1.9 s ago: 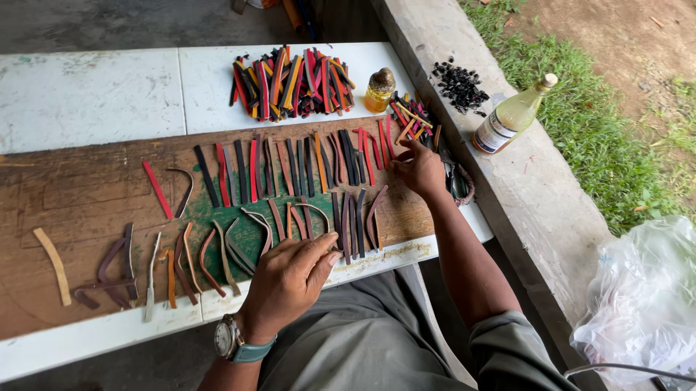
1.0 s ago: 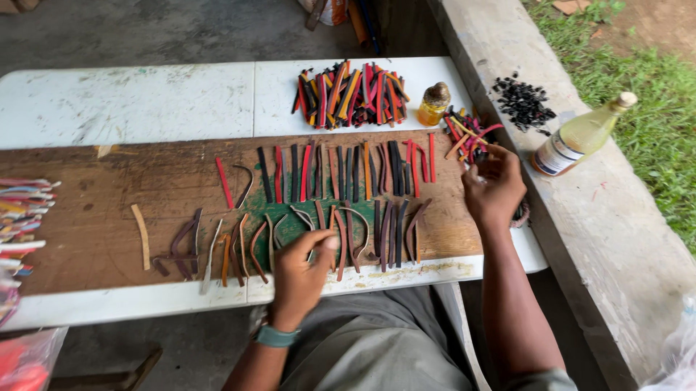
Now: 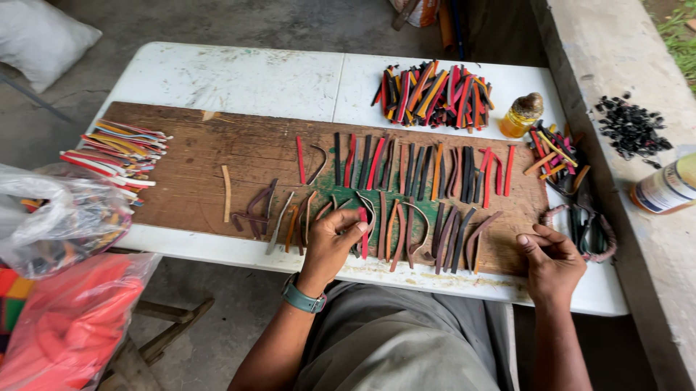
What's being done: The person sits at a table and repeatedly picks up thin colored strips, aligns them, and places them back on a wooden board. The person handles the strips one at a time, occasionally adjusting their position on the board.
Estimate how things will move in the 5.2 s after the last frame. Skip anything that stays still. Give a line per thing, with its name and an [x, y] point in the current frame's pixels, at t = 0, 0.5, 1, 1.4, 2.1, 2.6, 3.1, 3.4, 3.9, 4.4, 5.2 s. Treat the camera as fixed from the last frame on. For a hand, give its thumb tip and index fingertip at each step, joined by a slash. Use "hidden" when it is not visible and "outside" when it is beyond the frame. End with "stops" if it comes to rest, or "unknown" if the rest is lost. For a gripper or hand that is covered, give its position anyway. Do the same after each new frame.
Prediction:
red leather strip: [364, 231] [396, 239] [409, 247] [411, 247] [413, 251] [410, 250] [358, 222] [335, 243] [340, 233] [353, 251] [356, 252]
left hand: [365, 225]/[362, 214] [391, 243]/[379, 216] [408, 250]/[397, 222] [409, 251]/[397, 221] [411, 253]/[400, 225] [407, 254]/[396, 227] [353, 223]/[339, 202] [333, 241]/[315, 220] [335, 245]/[320, 225] [350, 252]/[337, 232] [353, 252]/[341, 231]
right hand: [523, 237]/[536, 227] [523, 236]/[528, 226] [509, 235]/[507, 228] [494, 242]/[491, 229] [474, 258]/[477, 238] [434, 275]/[442, 239] [439, 272]/[447, 238] [502, 251]/[524, 224] [493, 243]/[509, 220] [504, 240]/[506, 223] [476, 254]/[476, 237]

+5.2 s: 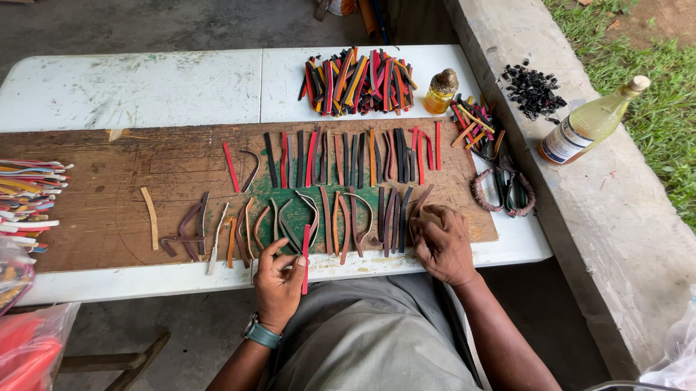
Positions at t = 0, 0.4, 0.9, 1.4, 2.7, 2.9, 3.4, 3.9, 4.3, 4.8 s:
red leather strip: [306, 258] [307, 258] [306, 257] [305, 256] [327, 260] [327, 259] [325, 257] [321, 249] [321, 249] [190, 244]
black leather strip: [403, 218] [403, 218] [406, 208] [452, 166] [465, 173] stops
left hand: [302, 259]/[287, 239] [304, 259]/[288, 239] [303, 258]/[288, 238] [301, 256]/[286, 236] [325, 264]/[309, 236] [325, 261]/[310, 235] [324, 259]/[309, 233] [319, 254]/[305, 230] [319, 254]/[306, 231] [192, 250]/[169, 239]
right hand: [420, 238]/[417, 222] [429, 230]/[430, 209] [417, 191]/[423, 186] [465, 146]/[461, 142] [427, 205]/[424, 193] [427, 207]/[420, 186] [429, 203]/[421, 183] [426, 205]/[419, 182] [427, 184]/[425, 170] [420, 201]/[423, 195]

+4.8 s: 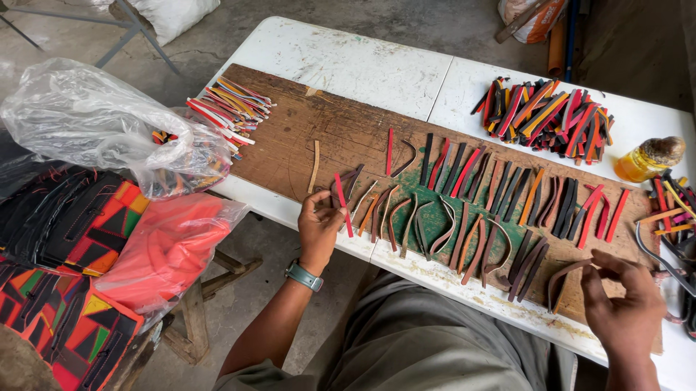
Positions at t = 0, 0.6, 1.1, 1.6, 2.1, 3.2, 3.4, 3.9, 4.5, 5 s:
red leather strip: [344, 205] [322, 152] [324, 156] [503, 264] [525, 268] [558, 261] [557, 260] [557, 262] [550, 272] [541, 266]
tan leather strip: [315, 166] [319, 158] [328, 157] [488, 281] [509, 282] [547, 281] [547, 279] [544, 273] [549, 265] [528, 277]
left hand: [344, 211]/[330, 194] [320, 162]/[312, 168] [327, 159]/[329, 158] [479, 280]/[474, 274] [502, 278]/[494, 276] [541, 295]/[565, 265] [541, 297]/[566, 266] [541, 297]/[565, 268] [532, 295]/[554, 277] [534, 288]/[548, 268]
right hand: [590, 268]/[598, 264] [613, 285]/[623, 286] [612, 286]/[621, 282] [526, 275]/[519, 262] [546, 306]/[549, 300] [554, 308]/[558, 270] [553, 308]/[557, 269] [546, 306]/[556, 270] [540, 302]/[549, 270] [540, 299]/[552, 268]

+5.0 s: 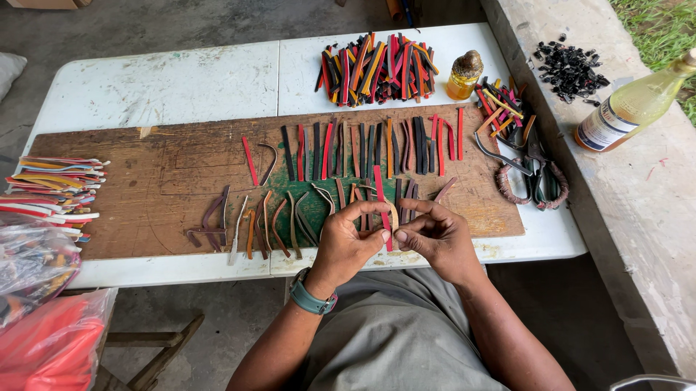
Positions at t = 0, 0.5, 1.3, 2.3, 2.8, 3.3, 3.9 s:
red leather strip: [384, 209] [392, 215] [391, 218] [391, 227] stops
tan leather strip: [394, 219] [396, 220] [398, 216] [399, 224] [396, 219] [398, 210] [448, 219]
left hand: [387, 230]/[389, 208] [386, 234]/[390, 206] [389, 226]/[383, 200] [391, 225]/[384, 200] [391, 229]/[383, 204] [392, 213]/[390, 208] [377, 206]/[383, 200]
right hand: [400, 235]/[402, 204] [405, 236]/[397, 217] [404, 229]/[400, 213] [404, 223]/[410, 184] [401, 223]/[406, 189] [398, 218]/[399, 189] [453, 215]/[433, 194]

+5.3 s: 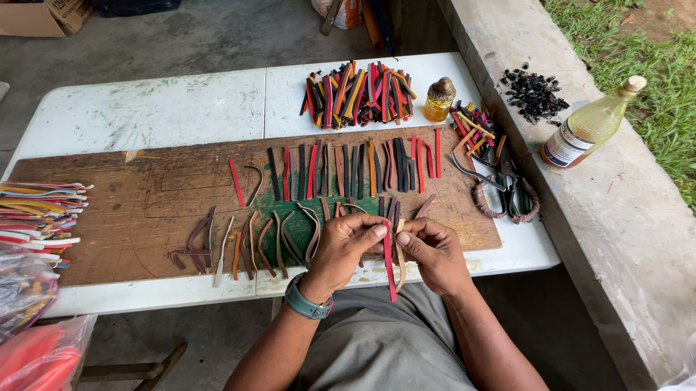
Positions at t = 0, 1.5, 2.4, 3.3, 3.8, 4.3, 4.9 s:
red leather strip: [388, 260] [387, 254] [385, 255] [386, 247] [386, 245] [385, 245] [411, 240]
tan leather strip: [400, 255] [390, 252] [391, 249] [395, 235] [393, 234] [392, 239] [415, 235]
left hand: [383, 227]/[389, 225] [384, 235]/[384, 213] [384, 240]/[376, 214] [385, 245]/[388, 226] [385, 237]/[383, 217] [385, 236]/[373, 214] [413, 221]/[411, 214]
right hand: [405, 236]/[399, 234] [400, 237]/[396, 223] [397, 242]/[401, 218] [396, 247]/[401, 215] [393, 244]/[402, 211] [393, 248]/[399, 212] [421, 220]/[420, 210]

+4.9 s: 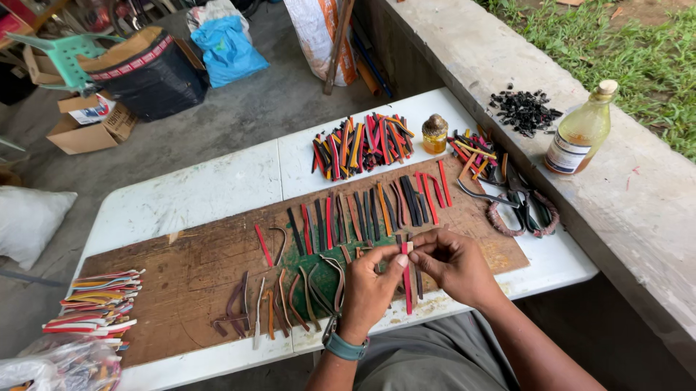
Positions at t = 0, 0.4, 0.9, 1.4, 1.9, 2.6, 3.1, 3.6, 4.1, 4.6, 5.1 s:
red leather strip: [407, 278] [390, 265] [396, 273] [390, 272] [387, 256] [384, 264] [379, 262] [380, 261] [374, 256] [373, 253] [366, 246]
tan leather strip: [412, 272] [397, 262] [404, 264] [396, 266] [395, 259] [390, 262] [386, 259] [386, 259] [380, 255] [379, 252] [372, 244]
left hand: [404, 259]/[401, 253] [389, 244]/[387, 240] [391, 273]/[386, 250] [388, 274]/[376, 251] [386, 264]/[387, 256] [383, 278]/[384, 264] [379, 282]/[380, 262] [381, 283]/[381, 259] [379, 280]/[374, 248] [379, 284]/[372, 245] [381, 279]/[364, 238]
right hand: [414, 256]/[412, 246] [409, 265]/[405, 236] [409, 272]/[404, 237] [401, 273]/[403, 239] [403, 283]/[390, 251] [397, 277]/[394, 242] [396, 281]/[390, 243] [395, 283]/[391, 247] [394, 282]/[392, 245] [393, 288]/[390, 251] [393, 279]/[397, 250]

